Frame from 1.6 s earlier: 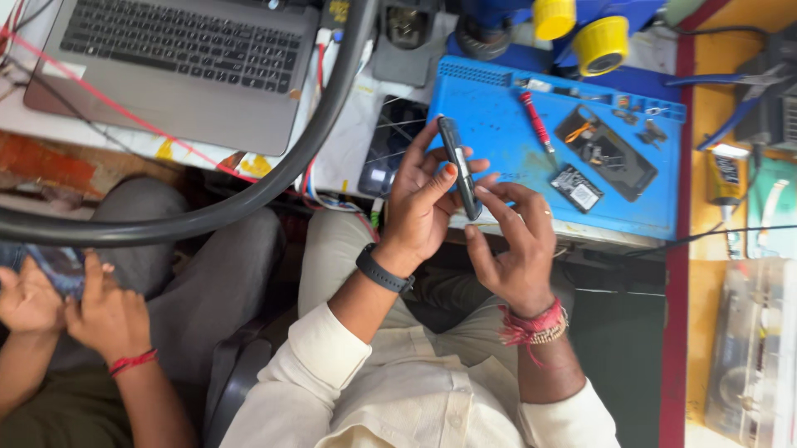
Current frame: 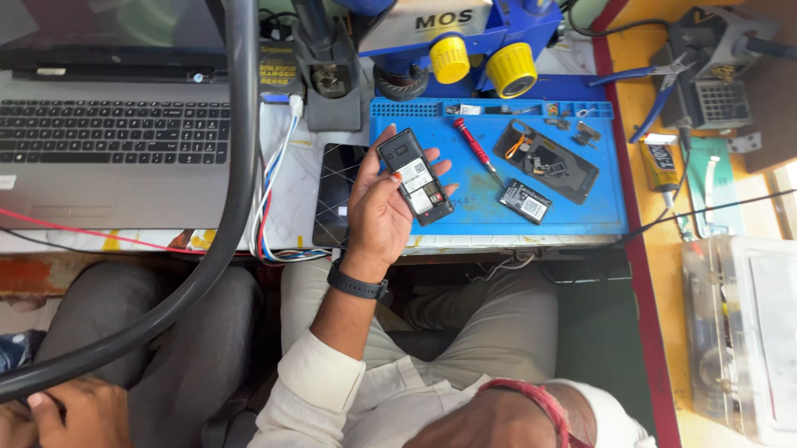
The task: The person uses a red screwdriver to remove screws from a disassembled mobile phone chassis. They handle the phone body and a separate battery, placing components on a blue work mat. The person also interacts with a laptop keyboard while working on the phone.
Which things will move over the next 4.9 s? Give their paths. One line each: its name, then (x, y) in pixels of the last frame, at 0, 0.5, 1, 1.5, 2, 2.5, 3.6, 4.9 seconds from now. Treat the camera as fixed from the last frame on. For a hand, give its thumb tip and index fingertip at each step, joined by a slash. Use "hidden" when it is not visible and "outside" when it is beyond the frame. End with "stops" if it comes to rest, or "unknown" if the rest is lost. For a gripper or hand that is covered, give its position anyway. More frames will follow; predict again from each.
black phone body with open back: (415, 177) (419, 179) (442, 210) (441, 226) (448, 225) (453, 226) (455, 239) (432, 261)
left hand: (398, 175)/(394, 126) (392, 169)/(402, 131) (411, 209)/(420, 170) (413, 219)/(421, 188) (425, 229)/(427, 186) (429, 239)/(434, 186) (435, 246)/(435, 196) (402, 243)/(426, 221)
right hand: outside (407, 240)/(444, 170) (421, 240)/(452, 206) (414, 256)/(439, 232) (424, 253)/(448, 230) (426, 253)/(456, 231) (429, 259)/(459, 241) (416, 297)/(433, 250)

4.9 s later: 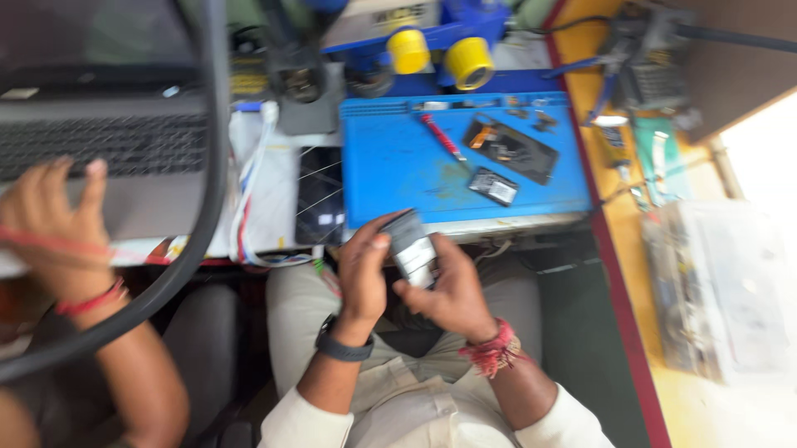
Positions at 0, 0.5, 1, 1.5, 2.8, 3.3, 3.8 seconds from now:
black phone body with open back: (411, 249) (355, 258) (373, 272) (375, 280) (403, 261) (434, 281) (432, 292)
clear plastic toolbox with hinged lid: (716, 292) (716, 292) (708, 275) (713, 297) (686, 305) stops
left hand: (380, 232)/(402, 211) (307, 237)/(370, 230) (333, 241)/(388, 243) (344, 247)/(389, 250) (370, 228)/(423, 240) (410, 248)/(464, 262) (405, 265)/(459, 276)
right hand: (399, 285)/(411, 239) (440, 278)/(456, 251) (673, 333)/(716, 300) outside outside unknown

